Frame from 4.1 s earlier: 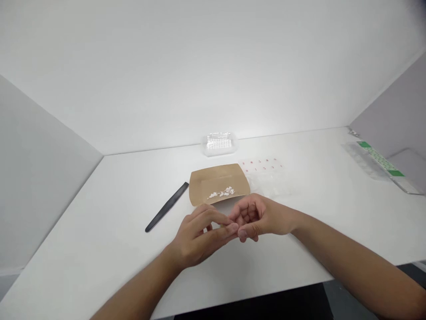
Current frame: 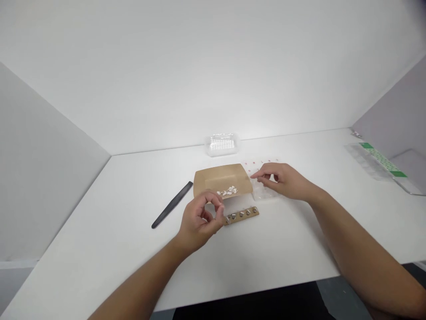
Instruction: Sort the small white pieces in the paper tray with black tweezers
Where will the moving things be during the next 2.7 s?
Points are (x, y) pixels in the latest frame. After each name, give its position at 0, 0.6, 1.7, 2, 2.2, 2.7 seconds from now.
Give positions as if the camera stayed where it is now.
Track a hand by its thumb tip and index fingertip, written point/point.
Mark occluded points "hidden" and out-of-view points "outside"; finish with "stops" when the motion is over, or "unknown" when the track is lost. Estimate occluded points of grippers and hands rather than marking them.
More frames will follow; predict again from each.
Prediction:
small translucent white piece: (221, 204) (220, 206) hidden hidden (232, 209) (231, 208)
left hand: (222, 209)/(219, 210) (219, 211)/(217, 209) (225, 217)/(240, 212) (226, 217)/(236, 213) (226, 214)/(230, 211) (221, 212)/(230, 209)
right hand: (260, 180)/(252, 180) (278, 190)/(269, 188) (236, 212)/(234, 207) (237, 211)/(236, 212) (237, 212)/(241, 214) (235, 208)/(240, 211)

